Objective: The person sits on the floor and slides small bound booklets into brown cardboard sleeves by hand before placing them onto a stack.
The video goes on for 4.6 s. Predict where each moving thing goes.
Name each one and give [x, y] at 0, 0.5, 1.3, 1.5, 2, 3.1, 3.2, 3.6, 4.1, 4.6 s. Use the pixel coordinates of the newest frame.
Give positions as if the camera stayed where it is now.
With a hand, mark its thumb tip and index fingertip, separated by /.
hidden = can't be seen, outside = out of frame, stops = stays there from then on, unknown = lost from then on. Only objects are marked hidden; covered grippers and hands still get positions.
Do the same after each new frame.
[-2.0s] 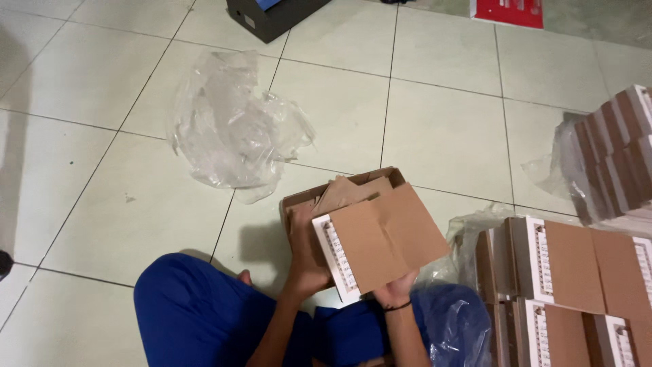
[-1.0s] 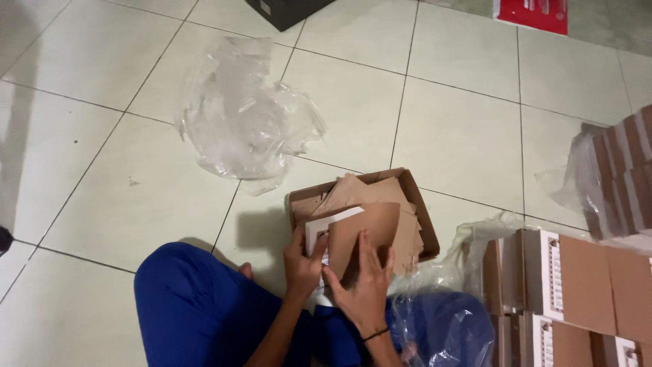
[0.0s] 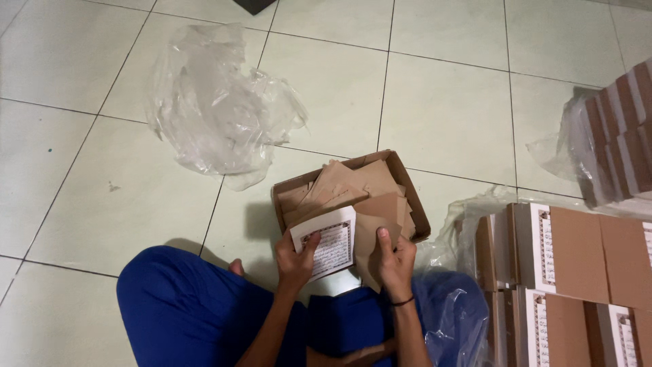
white booklet with ornate border: [325, 244] [326, 245] [329, 248] [332, 248] [330, 250] [316, 242] [317, 242] [316, 243] stops
folded brown paper cover: [377, 240] [379, 241] [378, 245] [378, 244] [377, 246] [367, 227] [367, 228] [372, 226] [373, 217] [368, 215]
left hand: [317, 234]/[313, 226] [314, 236]/[313, 228] [320, 239]/[313, 235] [323, 242]/[316, 236] [321, 241]/[317, 233] [305, 228]/[300, 224] [305, 227]/[302, 227] [301, 226]/[299, 229] [292, 225]/[291, 227] [299, 224]/[297, 226]
right hand: [384, 230]/[384, 253] [386, 227]/[383, 248] [381, 231]/[378, 240] [383, 231]/[378, 242] [383, 229]/[379, 236] [362, 230]/[364, 251] [363, 225]/[363, 245] [369, 224]/[369, 235] [370, 225]/[372, 238] [358, 232]/[359, 241]

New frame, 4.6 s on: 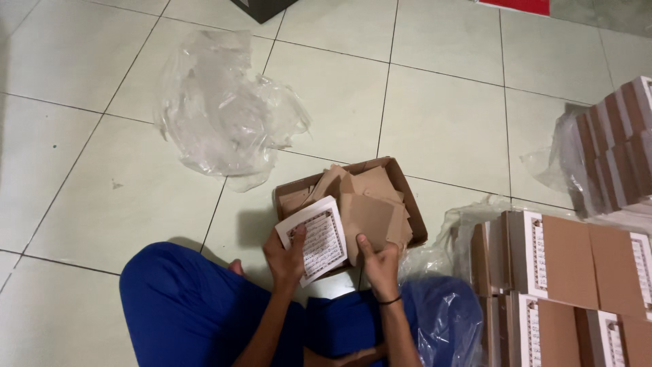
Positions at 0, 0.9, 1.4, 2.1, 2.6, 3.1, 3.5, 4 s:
white booklet with ornate border: [315, 239] [304, 234] [305, 233] [297, 235] [327, 224] [370, 289] outside outside
folded brown paper cover: [367, 219] [364, 209] [365, 205] [392, 190] stops
left hand: [301, 224]/[298, 226] [286, 224]/[282, 223] [286, 224]/[282, 224] [274, 216]/[272, 220] [328, 240]/[317, 224] [357, 272]/[351, 257] outside outside
right hand: [358, 234]/[358, 243] [341, 238]/[351, 254] [360, 230]/[361, 247] [375, 232]/[414, 217] [327, 259]/[338, 242] [380, 304]/[399, 281] outside outside

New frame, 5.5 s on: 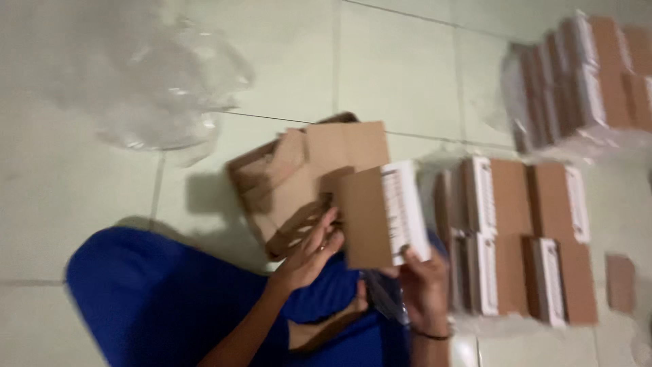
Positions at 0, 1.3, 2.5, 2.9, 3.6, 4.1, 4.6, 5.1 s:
white booklet with ornate border: [387, 216] [298, 203] [286, 215] [282, 217] [280, 216] [277, 217] [273, 214] [270, 211]
brown paper cover sheet: [367, 218] [316, 206] [329, 218] [329, 223] [333, 215] [330, 217] [333, 214] [328, 210]
left hand: [338, 236]/[332, 212] [304, 210]/[302, 196] [283, 201]/[275, 194] [282, 203]/[275, 194] [278, 199]/[271, 192] [276, 199]/[268, 195] [267, 195]/[259, 194] [264, 195]/[256, 192]
right hand: [406, 251]/[404, 245] [305, 213]/[326, 183] [337, 189]/[330, 197] [332, 190]/[326, 200] [324, 201]/[323, 211] [323, 203]/[323, 205] [326, 198]/[329, 202] [320, 201]/[321, 209]

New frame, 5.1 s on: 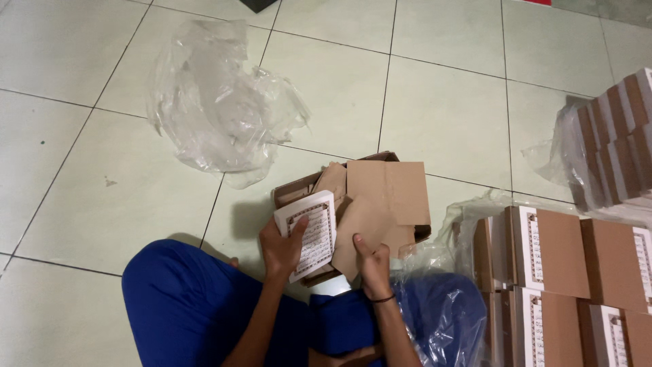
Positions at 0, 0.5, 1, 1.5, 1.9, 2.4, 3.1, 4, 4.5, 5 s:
white booklet with ornate border: [309, 234] [304, 233] [304, 229] [309, 233] [311, 235] [302, 232] [337, 232] [335, 242] [329, 243] [325, 242]
brown paper cover sheet: [361, 236] [362, 236] [358, 219] [358, 220] [371, 218] [365, 190] stops
brown paper cover sheet: hidden hidden hidden hidden hidden hidden [354, 230] [357, 247] [368, 250] [366, 250]
left hand: [305, 216]/[298, 213] [299, 211]/[293, 214] [296, 214]/[288, 215] [303, 219]/[296, 217] [305, 221]/[298, 218] [291, 225]/[280, 219] [302, 224]/[299, 204] [331, 234]/[323, 220] [327, 227]/[315, 224] [322, 226]/[311, 221]
right hand: [355, 230]/[355, 237] [360, 226]/[365, 235] [347, 237]/[349, 245] [347, 235]/[354, 231] [360, 230]/[366, 230] [372, 226]/[400, 214] [360, 253]/[356, 221] [355, 246]/[351, 247] [378, 229]/[373, 238] [377, 226]/[383, 241]

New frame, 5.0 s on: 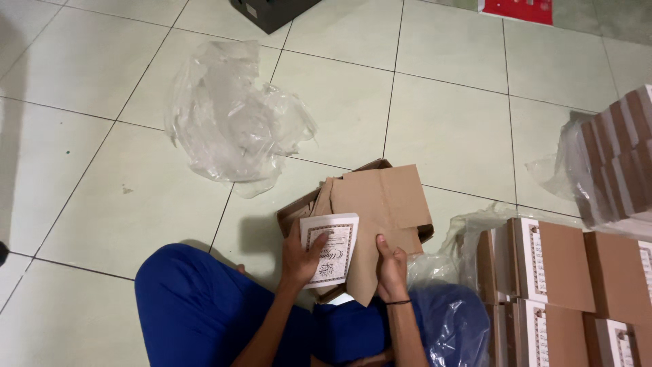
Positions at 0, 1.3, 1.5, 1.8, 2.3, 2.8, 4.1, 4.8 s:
white booklet with ornate border: [328, 250] [318, 245] [312, 241] [314, 242] [311, 239] [307, 236] [338, 248] outside
brown paper cover sheet: [368, 259] [370, 246] [367, 235] [368, 235] [369, 235] [372, 225] [371, 209] [371, 209]
left hand: [325, 234]/[315, 230] [312, 229]/[304, 224] [306, 226]/[297, 222] [305, 227]/[296, 221] [302, 226]/[292, 224] [298, 225]/[288, 222] [306, 229]/[301, 228] outside
right hand: [379, 236]/[385, 251] [369, 242]/[365, 243] [362, 246]/[361, 250] [366, 245]/[365, 252] [368, 243]/[366, 238] [360, 246]/[357, 244] [365, 268]/[372, 252] outside

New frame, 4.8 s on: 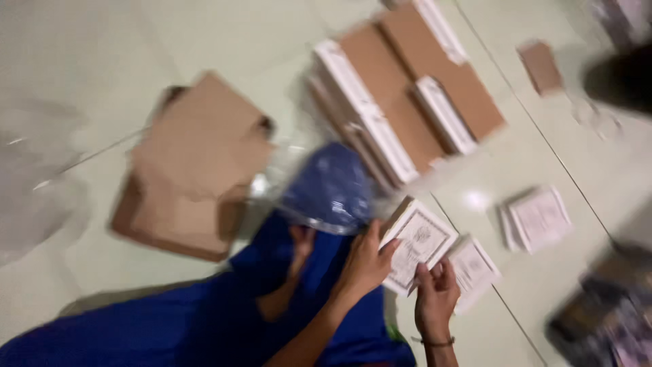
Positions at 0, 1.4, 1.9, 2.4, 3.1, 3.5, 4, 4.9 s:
white booklet with ornate border: [367, 66] [355, 73] [352, 90] [351, 124] [174, 191] [207, 198] [207, 209] [198, 215]
brown paper cover sheet: [375, 62] [360, 64] [348, 77] [338, 134] [181, 176] [209, 184] [225, 183] [250, 182]
left hand: [396, 241]/[388, 230] [293, 230]/[296, 223] [283, 234]/[289, 226] [235, 220]/[245, 210] [165, 218]/[143, 209] [176, 215]/[157, 206] [157, 218]/[162, 208] [143, 219]/[144, 220]
right hand: [421, 267]/[434, 256] [304, 101]/[345, 61] [314, 130]/[340, 81] [338, 137]/[336, 133] [142, 239]/[130, 214] [171, 230]/[176, 163] [201, 210]/[185, 179] [213, 169]/[222, 180]

